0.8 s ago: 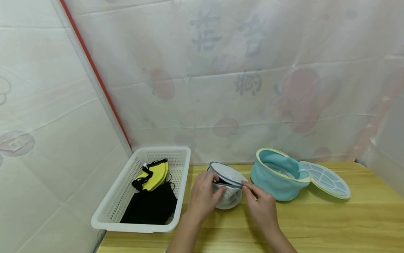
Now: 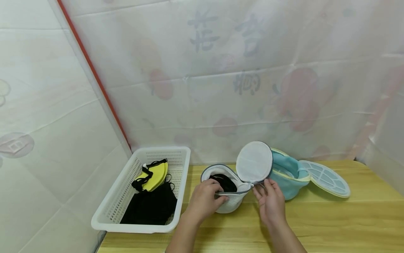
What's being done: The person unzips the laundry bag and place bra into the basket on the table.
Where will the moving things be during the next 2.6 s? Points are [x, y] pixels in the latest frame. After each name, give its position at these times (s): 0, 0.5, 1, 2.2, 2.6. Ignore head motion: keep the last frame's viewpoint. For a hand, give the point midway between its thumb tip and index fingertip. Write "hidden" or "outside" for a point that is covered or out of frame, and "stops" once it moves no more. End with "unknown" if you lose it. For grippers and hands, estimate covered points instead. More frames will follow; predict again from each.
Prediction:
white mesh laundry bag with gray zipper: [230, 190] [228, 192] [229, 193] [225, 192] [221, 194]
black bra: [223, 183] [223, 183] [224, 189] [221, 185] [211, 162]
left hand: [231, 199] [233, 202] [228, 190] [221, 181] [211, 160]
right hand: [270, 179] [258, 183] [255, 187] [249, 188] [248, 186]

